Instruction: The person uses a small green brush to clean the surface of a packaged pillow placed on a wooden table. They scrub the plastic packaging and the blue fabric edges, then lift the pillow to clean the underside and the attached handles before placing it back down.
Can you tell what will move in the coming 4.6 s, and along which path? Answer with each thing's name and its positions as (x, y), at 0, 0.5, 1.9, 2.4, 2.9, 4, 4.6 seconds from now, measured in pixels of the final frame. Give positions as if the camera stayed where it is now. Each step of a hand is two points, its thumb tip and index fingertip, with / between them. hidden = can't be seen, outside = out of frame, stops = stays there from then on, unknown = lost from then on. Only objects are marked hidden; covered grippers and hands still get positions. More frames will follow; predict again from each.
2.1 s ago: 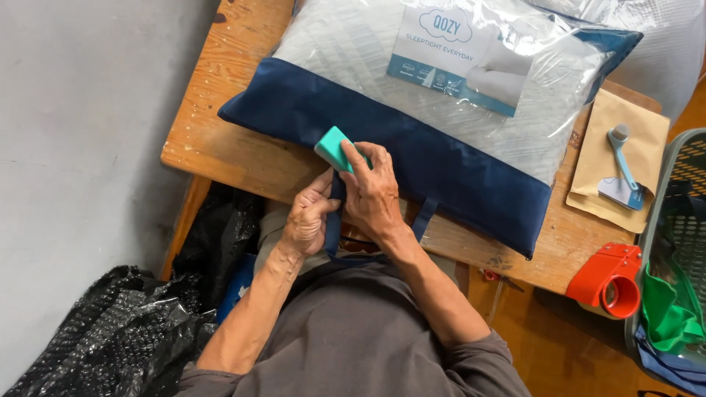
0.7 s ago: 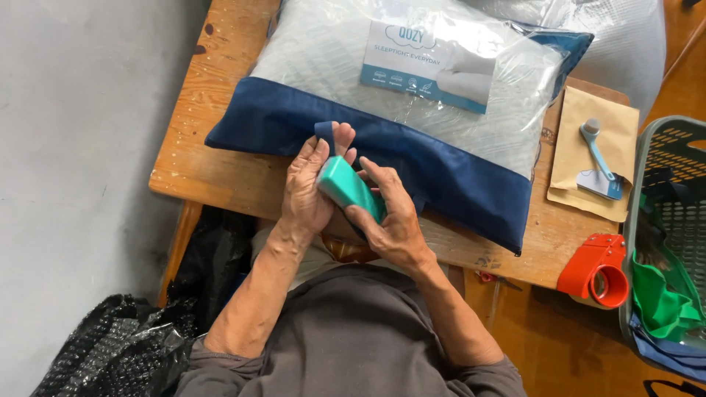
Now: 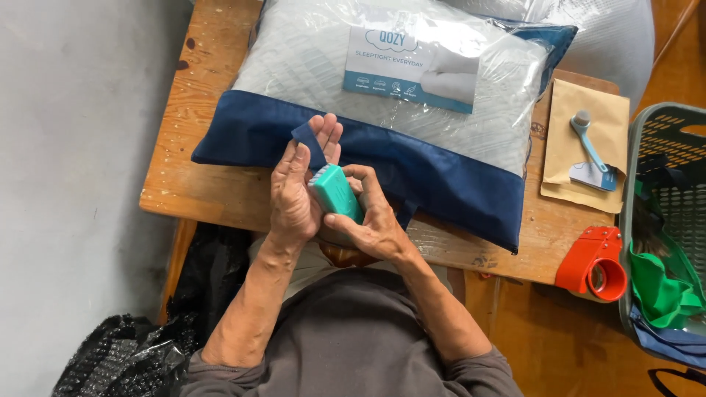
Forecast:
small green scrub brush: (336, 194) (339, 219) (372, 255) (417, 206) (445, 176) (468, 139) (444, 93)
pillow in clear and navy bag with handles: (386, 112) (384, 110) (367, 120) (365, 121) (369, 116) (403, 101) (391, 99)
left hand: (302, 144)/(317, 117) (289, 150)/(304, 137) (325, 277)/(318, 273) (329, 288)/(323, 281) (330, 275)/(308, 241) (390, 72)/(384, 81) (400, 51)/(390, 62)
right hand: (321, 221)/(337, 173) (327, 242)/(336, 200) (369, 270)/(367, 237) (428, 214)/(405, 200) (445, 188)/(459, 164) (464, 150)/(481, 128) (446, 118)/(458, 82)

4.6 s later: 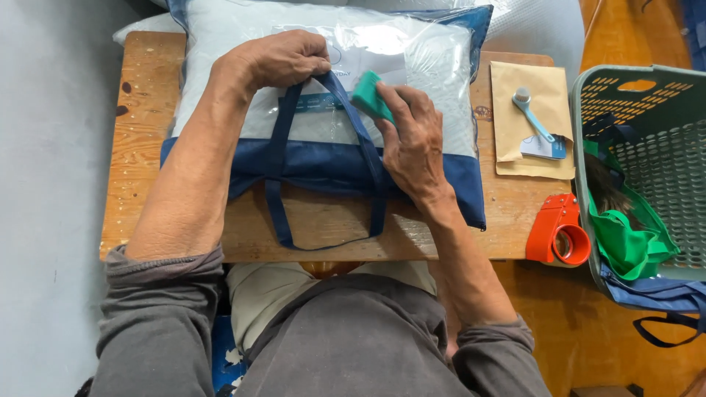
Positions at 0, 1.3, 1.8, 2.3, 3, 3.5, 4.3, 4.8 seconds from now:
small green scrub brush: (374, 98) (382, 183) (395, 166) (413, 206) (411, 105) (405, 116) (278, 209) (289, 182)
left hand: (326, 64)/(320, 75) (317, 59)/(316, 71) (317, 143)/(311, 151) (352, 175)/(380, 182) outside/(419, 56) outside/(415, 57) (349, 13)/(409, 56) (337, 16)/(408, 58)
right hand: (383, 121)/(382, 86) (383, 195)/(393, 169) (393, 173)/(412, 138) (410, 218)/(426, 181) (404, 117)/(432, 85) (398, 128)/(422, 99) (290, 219)/(273, 199) (295, 192)/(281, 175)

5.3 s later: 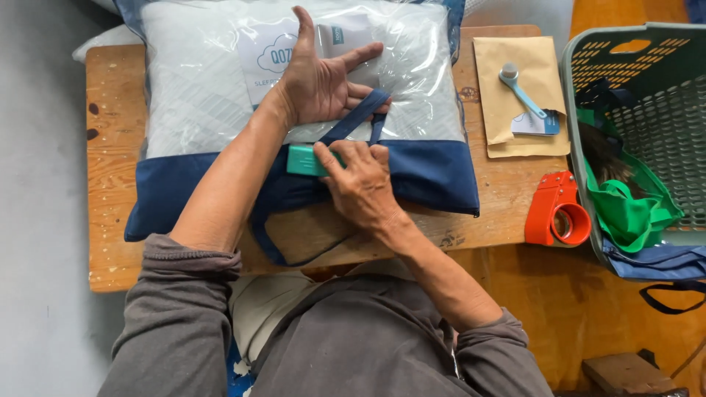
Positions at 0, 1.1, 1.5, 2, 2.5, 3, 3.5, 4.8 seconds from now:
small green scrub brush: (311, 161) (354, 210) (434, 177) (460, 181) (410, 178) (399, 228) (364, 237) (376, 224)
pillow in clear and navy bag with handles: (302, 107) (299, 113) (297, 113) (298, 111) (289, 112) (271, 102) (278, 121) (283, 136)
left hand: (290, 11)/(386, 49) (373, 78)/(382, 55) (364, 264)/(381, 251) (301, 237)/(285, 229) (313, 201)/(306, 208) (239, 185)/(223, 176) (246, 201)/(203, 191) (308, 257)/(309, 247)
right hand: (324, 171)/(317, 145) (358, 229)/(362, 202) (425, 192)/(447, 169) (447, 187)/(472, 179) (401, 191)/(424, 173) (392, 228)/(403, 216) (357, 243)/(365, 230) (366, 241)/(385, 207)

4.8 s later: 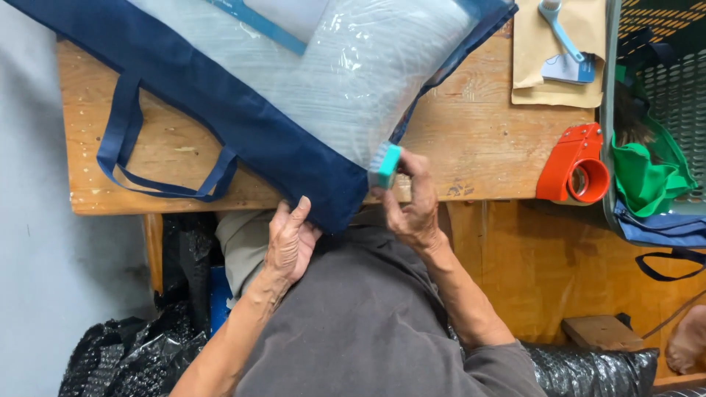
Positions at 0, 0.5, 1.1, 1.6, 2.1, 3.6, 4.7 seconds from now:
small green scrub brush: (385, 165) (433, 50) (456, 111) (344, 150) (348, 135) (365, 141) (426, 144)
pillow in clear and navy bag with handles: (287, 55) (249, 45) (334, 15) (350, 5) (347, 5) (345, 16) (332, 28)
left hand: (308, 197)/(309, 187) (319, 183)/(281, 160) (288, 135)/(270, 115) (288, 172)/(291, 175) (285, 164)/(287, 158) (328, 140)/(352, 141) (358, 148)/(373, 142)
right hand: (372, 183)/(397, 147) (430, 57)/(435, 33) (438, 113)/(482, 90) (334, 167)/(353, 135) (340, 155)/(371, 113) (368, 153)/(361, 136) (427, 157)/(431, 136)

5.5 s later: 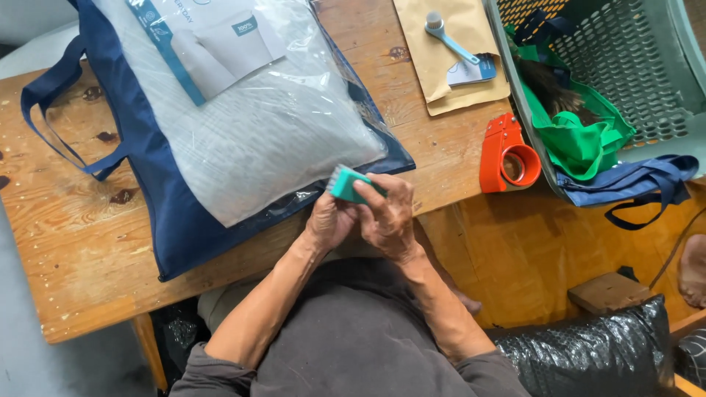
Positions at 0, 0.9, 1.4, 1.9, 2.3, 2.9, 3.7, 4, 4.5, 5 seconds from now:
small green scrub brush: (352, 185) (443, 162) (342, 196) (145, 292) (290, 233) (307, 247) (232, 241) (117, 320) (356, 151) (308, 152)
pillow in clear and navy bag with handles: (226, 94) (222, 89) (246, 91) (233, 92) (220, 84) (214, 103) (242, 92) (264, 85) (235, 100) (221, 110)
left hand: (342, 181)/(357, 178) (374, 164)/(395, 161) (204, 244)/(229, 239) (167, 273)/(170, 267) (133, 265)/(141, 262) (124, 210)/(120, 225) (142, 294)/(160, 300) (172, 302)/(174, 300) (96, 301)/(120, 294) (156, 257)/(157, 257)
right hand: (354, 203)/(355, 185) (436, 173)/(459, 153) (342, 209)/(354, 186) (157, 298)/(133, 290) (296, 242)/(281, 214) (313, 271)/(314, 235) (241, 258)/(236, 215) (134, 329)/(100, 325) (341, 162)/(379, 140) (306, 163)/(321, 133)

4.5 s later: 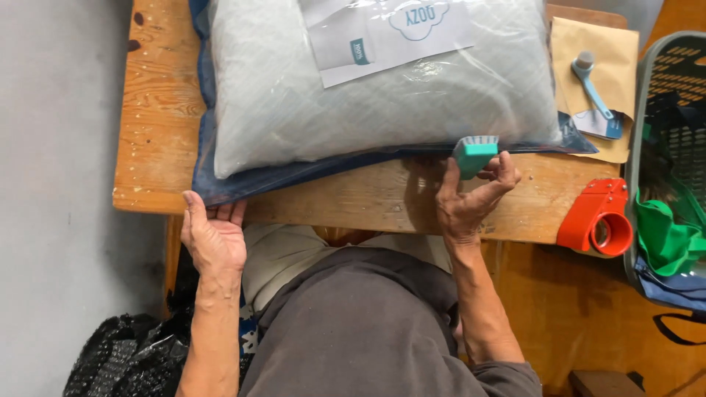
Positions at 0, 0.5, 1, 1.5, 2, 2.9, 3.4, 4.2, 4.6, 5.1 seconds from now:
small green scrub brush: (475, 156) (430, 137) (536, 142) (403, 254) (342, 157) (299, 208) (291, 225) (365, 186) (337, 199) (354, 193)
pillow in clear and navy bag with handles: (381, 61) (360, 65) (334, 73) (348, 79) (364, 20) (361, 55) (357, 58) (353, 57) (347, 54) (343, 64)
left hand: (185, 189)/(203, 193) (247, 173)/(246, 174) (192, 146)/(198, 159) (317, 150)/(264, 117) (293, 34)/(252, 13) (287, 220)/(285, 223) (300, 225)/(299, 229) (304, 213)/(317, 213) (324, 208)/(336, 207) (326, 207)/(334, 210)
right hand: (452, 160)/(507, 154) (422, 147)/(452, 124) (529, 145)/(546, 126) (408, 270)/(402, 249) (338, 177)/(348, 146) (307, 227)/(301, 202) (298, 244)/(295, 214) (365, 200)/(370, 179) (339, 215)/(335, 191) (357, 211)/(348, 188)

